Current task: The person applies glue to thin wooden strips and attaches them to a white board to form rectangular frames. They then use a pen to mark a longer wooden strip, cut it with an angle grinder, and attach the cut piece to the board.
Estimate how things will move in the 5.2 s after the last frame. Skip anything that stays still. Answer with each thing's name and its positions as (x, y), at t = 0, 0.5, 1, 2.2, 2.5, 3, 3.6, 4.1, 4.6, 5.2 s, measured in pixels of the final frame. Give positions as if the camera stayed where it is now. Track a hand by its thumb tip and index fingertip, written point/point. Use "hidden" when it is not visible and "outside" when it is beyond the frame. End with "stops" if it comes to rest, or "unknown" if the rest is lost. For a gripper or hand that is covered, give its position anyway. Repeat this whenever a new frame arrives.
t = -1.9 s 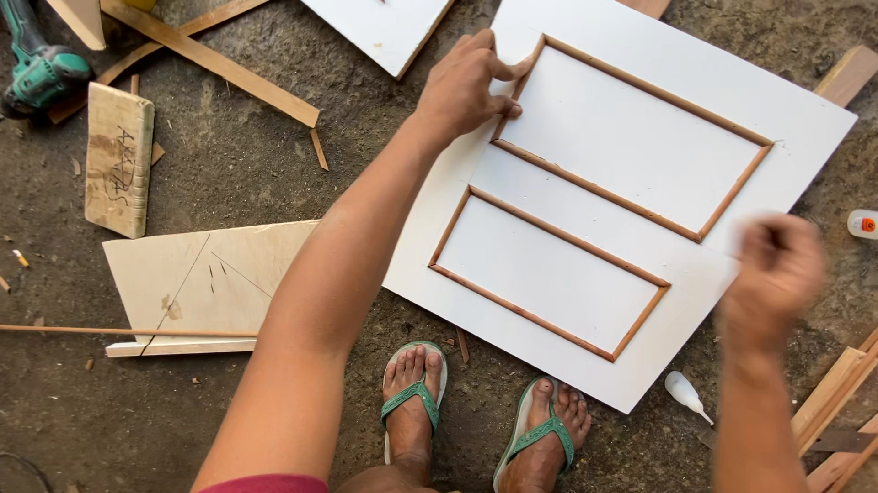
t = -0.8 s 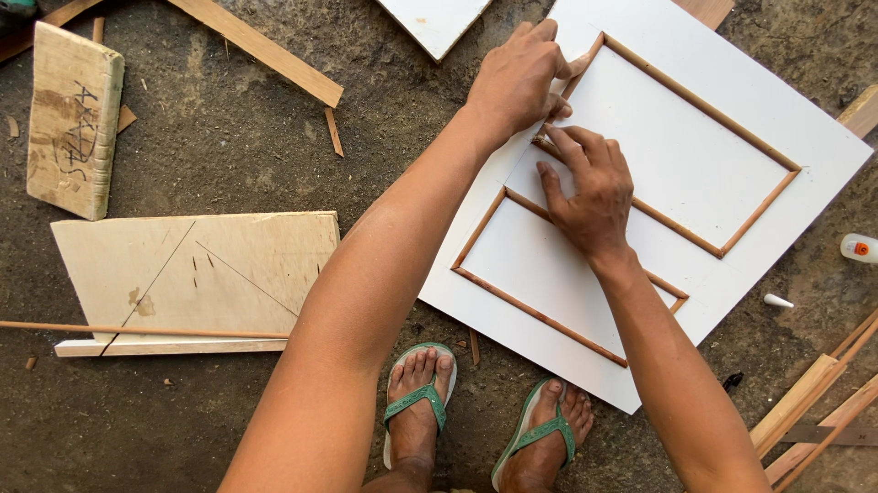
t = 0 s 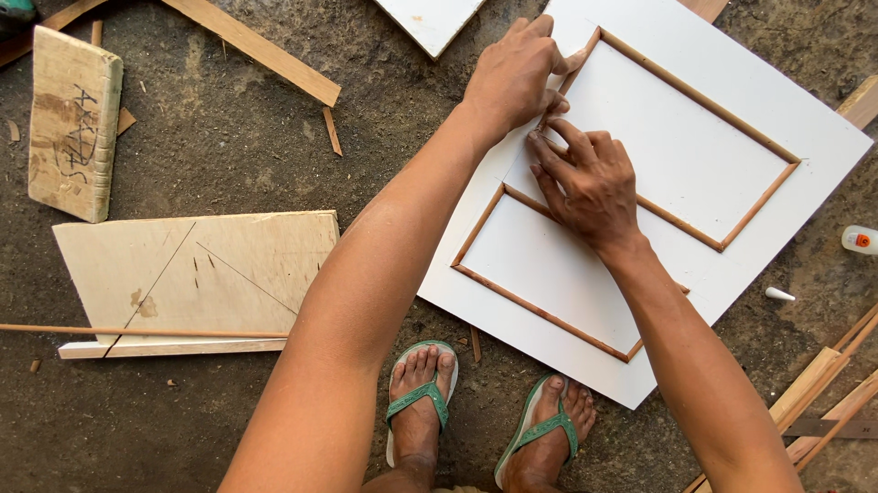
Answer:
right hand: (545, 157)/(537, 136) (537, 161)/(533, 150) (534, 146)/(542, 133) (568, 134)/(558, 128) (538, 157)/(534, 135) (540, 171)/(529, 152) (555, 152)/(553, 142) (547, 139)/(547, 140) (552, 143)/(547, 142) (535, 135)/(540, 133)

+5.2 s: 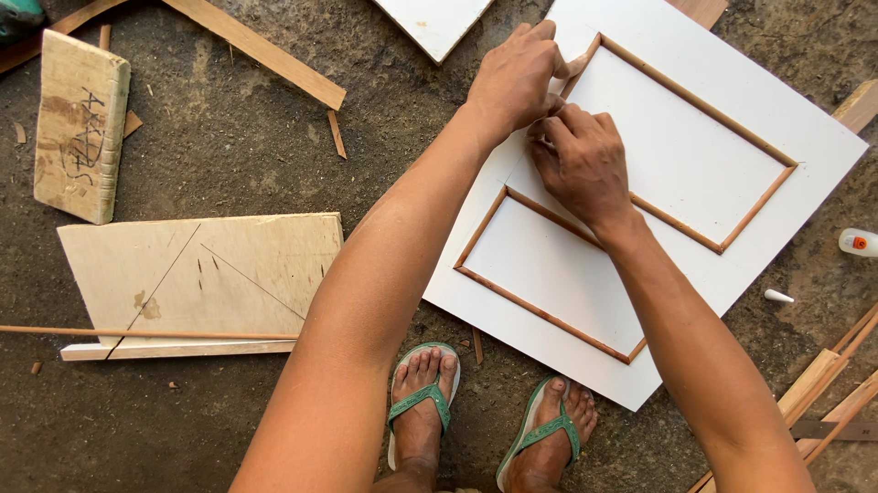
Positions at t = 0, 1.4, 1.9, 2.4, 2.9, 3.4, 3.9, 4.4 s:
right hand: (537, 137)/(542, 135) (545, 159)/(531, 140) (545, 150)/(545, 140) (545, 141)/(537, 140) (551, 134)/(550, 138) (548, 139)/(562, 135) (558, 148)/(570, 144) (546, 138)/(552, 145)

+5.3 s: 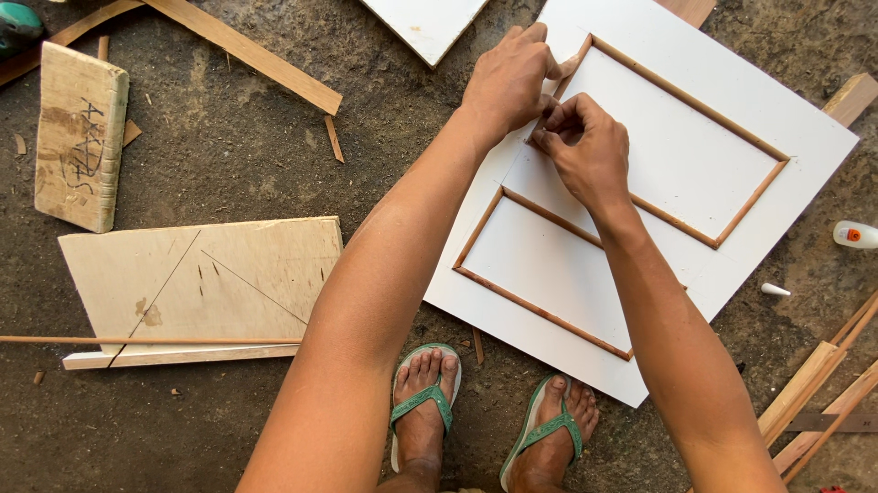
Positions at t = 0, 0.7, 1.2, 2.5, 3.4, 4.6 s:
left hand: (559, 98)/(558, 80) (557, 115)/(550, 86) (559, 103)/(556, 79) (573, 73)/(553, 82) (558, 115)/(557, 86) (557, 116)/(555, 84)
right hand: (537, 137)/(551, 132) (542, 140)/(551, 147) (541, 136)/(544, 137) (530, 129)/(537, 135) (538, 141)/(542, 147) (543, 147)/(532, 144)

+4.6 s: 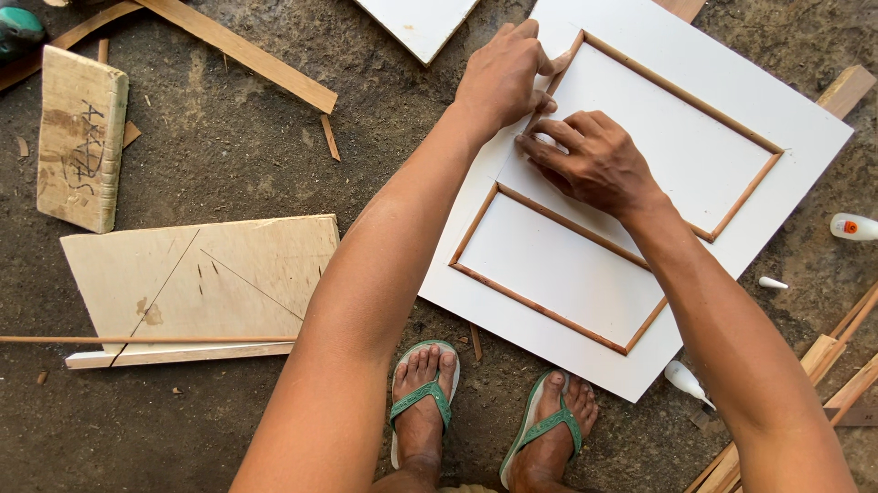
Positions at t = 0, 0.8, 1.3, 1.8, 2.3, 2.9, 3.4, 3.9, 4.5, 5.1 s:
right hand: (537, 143)/(525, 140) (545, 157)/(551, 142) (553, 159)/(546, 138) (556, 156)/(540, 131) (551, 154)/(536, 126) (548, 148)/(529, 135) (544, 153)/(537, 135) (522, 184)/(527, 170) (556, 181)/(563, 184) (568, 173)/(559, 156)

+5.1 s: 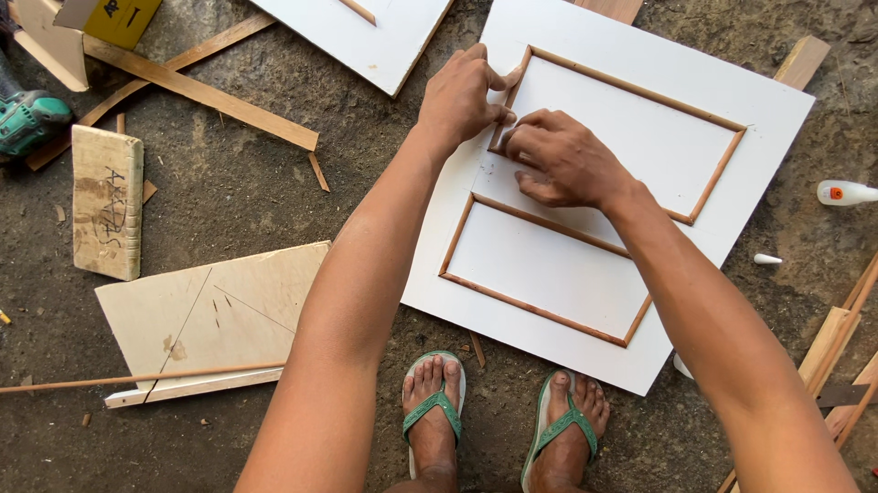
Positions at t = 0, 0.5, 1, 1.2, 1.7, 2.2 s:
right hand: (526, 173)/(514, 158) (518, 172)/(504, 147) (529, 168)/(521, 146) (522, 178)/(507, 149) (518, 182)/(503, 152) (511, 186)/(502, 160)

